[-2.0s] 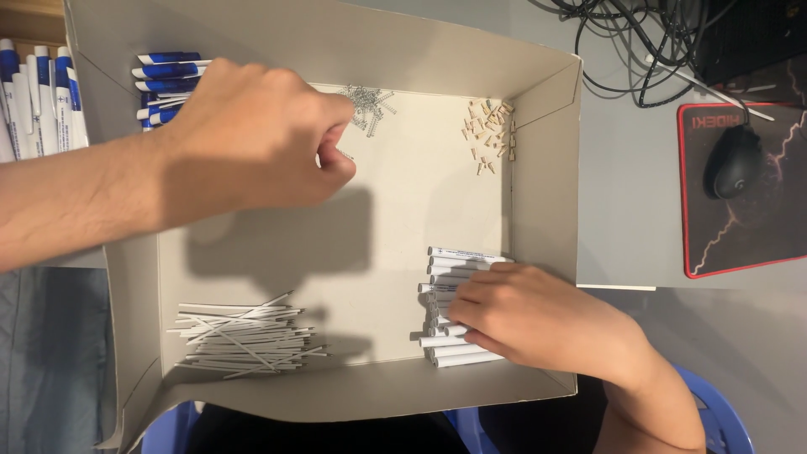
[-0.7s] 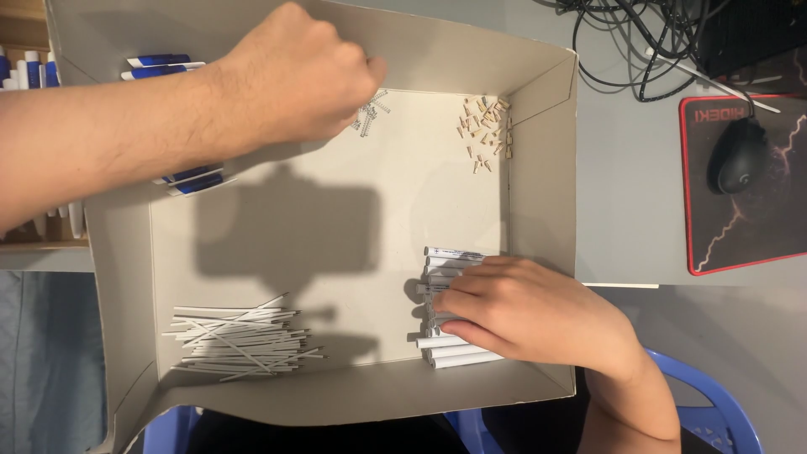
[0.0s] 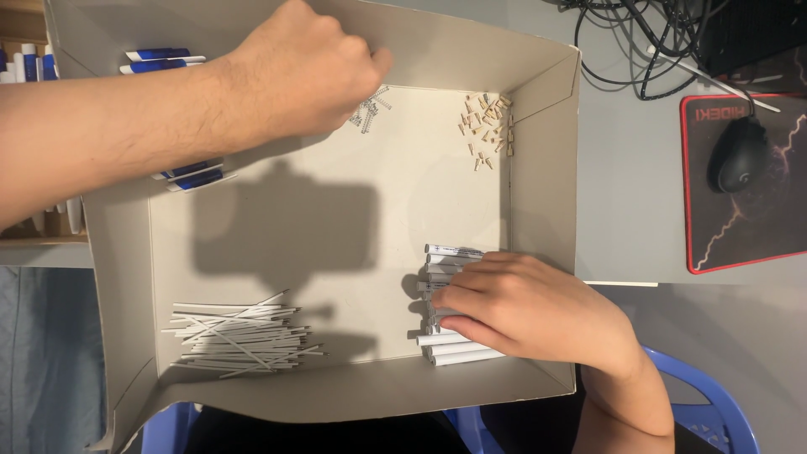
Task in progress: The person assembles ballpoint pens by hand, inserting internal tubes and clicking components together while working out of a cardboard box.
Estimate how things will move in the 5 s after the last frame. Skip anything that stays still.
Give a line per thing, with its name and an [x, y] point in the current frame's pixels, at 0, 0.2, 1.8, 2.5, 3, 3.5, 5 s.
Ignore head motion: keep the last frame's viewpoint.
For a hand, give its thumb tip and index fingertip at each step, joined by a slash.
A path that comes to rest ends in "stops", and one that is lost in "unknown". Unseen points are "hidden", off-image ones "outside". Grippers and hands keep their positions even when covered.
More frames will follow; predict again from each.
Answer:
white pen barrel: hidden hidden hidden hidden [330, 218] [348, 195] [389, 181]
blue pen top with white clip: hidden hidden hidden hidden [199, 132] [243, 186] [301, 185]
right hand: [446, 320]/[443, 304] [445, 321]/[443, 305] [445, 268]/[432, 268] [468, 251]/[448, 254] [447, 265]/[418, 203] [433, 225]/[416, 158] [460, 178]/[456, 203]

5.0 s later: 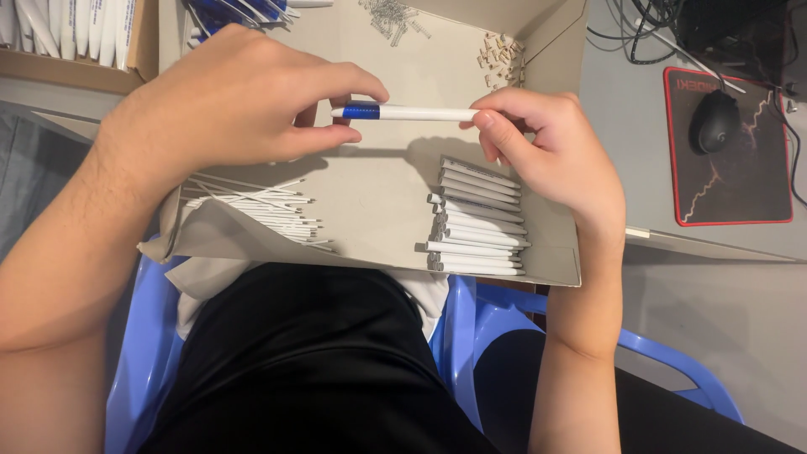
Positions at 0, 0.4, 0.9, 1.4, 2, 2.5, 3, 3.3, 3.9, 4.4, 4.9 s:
left hand: [347, 129]/[371, 105] [354, 125]/[364, 107] [353, 112]/[364, 110] [351, 109]/[359, 114] [350, 119]/[369, 104] [348, 113]/[365, 100] [347, 107]/[349, 117] [347, 105]/[338, 123] [348, 109]/[341, 124] [327, 103]/[347, 98] [334, 102]/[349, 97]
right hand: [478, 114]/[473, 138] [490, 107]/[504, 164] [482, 112]/[510, 161] [483, 119]/[491, 160] [479, 126]/[481, 153] [483, 120]/[483, 148] [485, 127]/[481, 137] [476, 128]/[484, 137] [480, 127]/[477, 151] [475, 129]/[483, 139] [474, 131]/[485, 134]

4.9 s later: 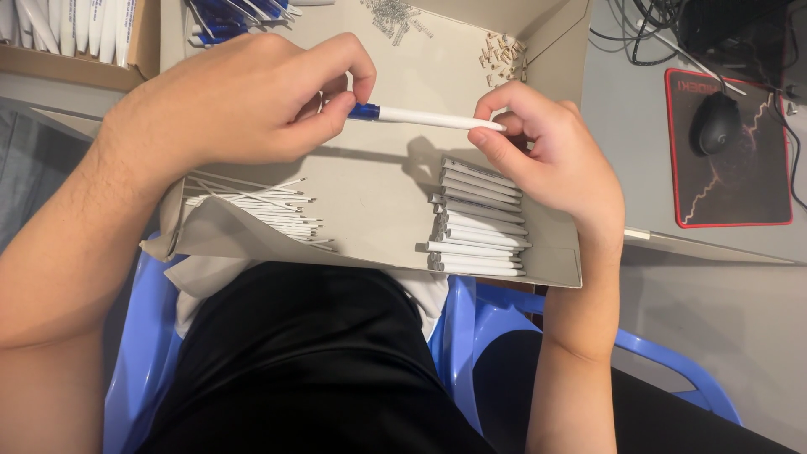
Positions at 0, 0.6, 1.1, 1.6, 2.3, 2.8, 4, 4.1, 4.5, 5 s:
white pen barrel: [431, 119] [434, 117] [434, 117] [431, 122] [438, 126] [440, 128] [441, 124] [440, 126] [444, 127] [442, 134]
left hand: [337, 100]/[351, 96] [361, 143]/[367, 99] [358, 118]/[363, 100] [361, 109]/[355, 107] [363, 107]/[370, 96] [364, 124]/[370, 96] [362, 134]/[380, 105] [358, 127]/[379, 100] [361, 121]/[372, 109] [372, 119]/[373, 121]
right hand: [477, 131]/[487, 134] [480, 124]/[471, 144] [474, 131]/[478, 149] [475, 138]/[475, 147] [467, 143]/[480, 143] [472, 145]/[487, 143] [496, 131]/[475, 149] [496, 133]/[474, 147] [484, 148]/[478, 140] [483, 147]/[466, 145]

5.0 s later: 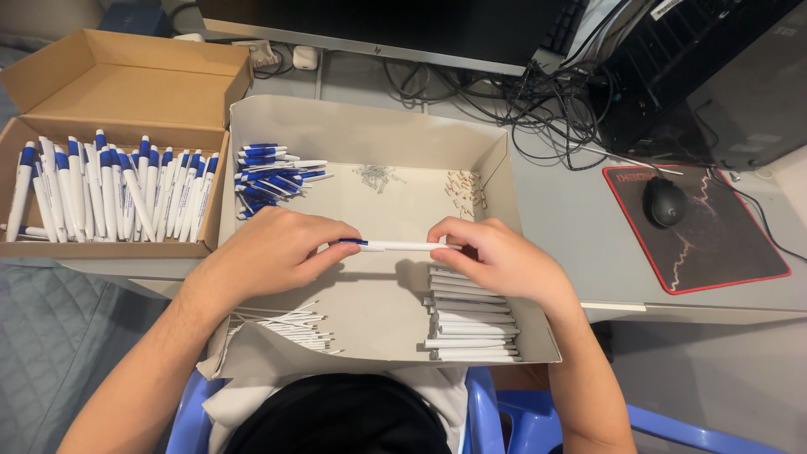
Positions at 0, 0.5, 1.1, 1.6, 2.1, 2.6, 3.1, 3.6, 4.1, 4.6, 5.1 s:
blue pen top with white clip: [353, 243] [353, 244] [352, 244] [346, 235] [313, 204] [349, 144] [461, 162] [386, 149] [305, 136] [278, 145] [248, 155]
left hand: [353, 245]/[357, 245] [353, 248]/[360, 243] [352, 251]/[356, 251] [337, 241]/[344, 236] [304, 210]/[312, 203] [333, 146]/[342, 141] [446, 146]/[444, 150] [448, 150]/[449, 161] [275, 129]/[269, 133] [267, 165]/[263, 149] [364, 259]/[340, 258]
right hand: [440, 251]/[428, 250] [438, 247]/[426, 256] [437, 260]/[430, 251] [441, 252]/[430, 257] [440, 251]/[431, 256] [441, 256]/[430, 262] [442, 262]/[435, 269] [441, 264]/[434, 269] [433, 264]/[432, 264] stops

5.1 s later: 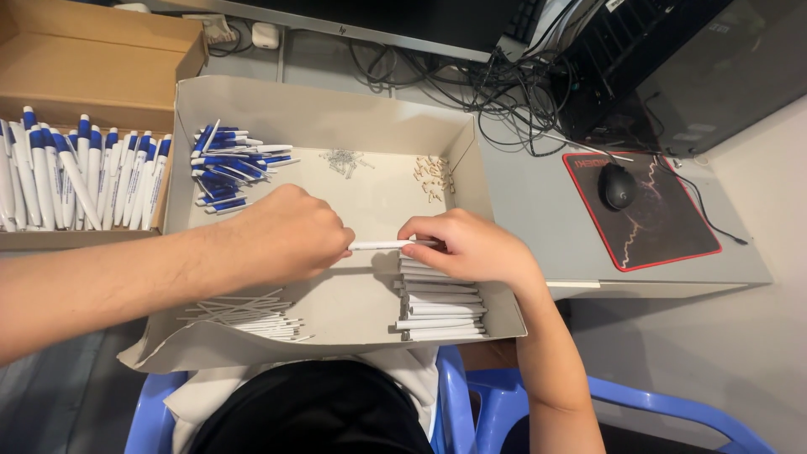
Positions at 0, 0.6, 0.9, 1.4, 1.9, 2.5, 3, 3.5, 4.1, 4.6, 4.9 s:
white pen barrel: [386, 245] [393, 247] [393, 246] [395, 238] [413, 233] [414, 211] [405, 221] [399, 227] [402, 222] [377, 151] [351, 142]
thin white ink refill: hidden hidden [351, 248] [329, 235] [323, 223] [347, 213] [349, 221] [342, 223] [324, 227] [275, 284] [263, 287]
small metal spring: hidden hidden hidden [360, 236] [358, 223] [379, 214] hidden hidden [372, 223] [370, 203] [369, 193]
left hand: [339, 247]/[315, 248] [326, 248]/[316, 251] [305, 252]/[296, 252] [256, 234]/[247, 233] [222, 222]/[214, 236] [272, 221]/[275, 221] [364, 221]/[360, 239] [364, 234]/[329, 250] [340, 239]/[296, 252] [256, 268]/[252, 281] [264, 270]/[258, 280]
right hand: [410, 247]/[403, 251] [404, 255]/[395, 254] [407, 249]/[388, 249] [415, 240]/[390, 240] [419, 242]/[414, 237] [401, 216]/[400, 226] [398, 221]/[387, 234] [393, 225]/[386, 238] [395, 227]/[391, 238] [388, 160]/[392, 174] [364, 148]/[379, 160]

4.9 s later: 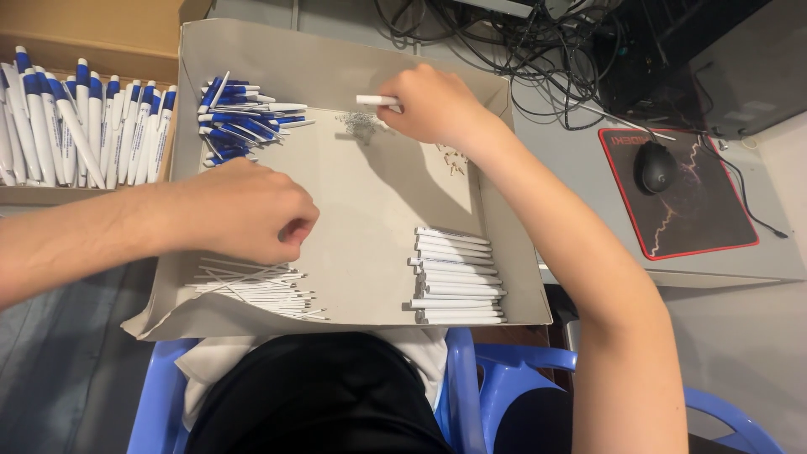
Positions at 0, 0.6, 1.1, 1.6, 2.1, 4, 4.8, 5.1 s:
white pen barrel: [377, 100] [433, 149] [435, 224] [435, 228] [435, 228] hidden hidden hidden
thin white ink refill: [280, 252] [251, 257] stops
small metal spring: [394, 158] [391, 140] stops
white and blue ballpoint pen: [78, 135] [78, 135] [78, 135] [78, 135] [75, 142] [228, 134] [361, 221] [367, 219]
left hand: [282, 235]/[276, 245] [266, 216]/[270, 226] [223, 168]/[235, 164] [84, 64]/[104, 74] [58, 90]/[74, 106] [162, 121]/[181, 113] [349, 237]/[351, 253] [357, 251]/[356, 266]
right hand: [390, 107]/[407, 121] [421, 155]/[427, 168] [446, 226]/[455, 231] [438, 226]/[450, 230] [434, 226]/[450, 228] [422, 205]/[421, 204] [398, 237]/[384, 218] [406, 230]/[394, 224]

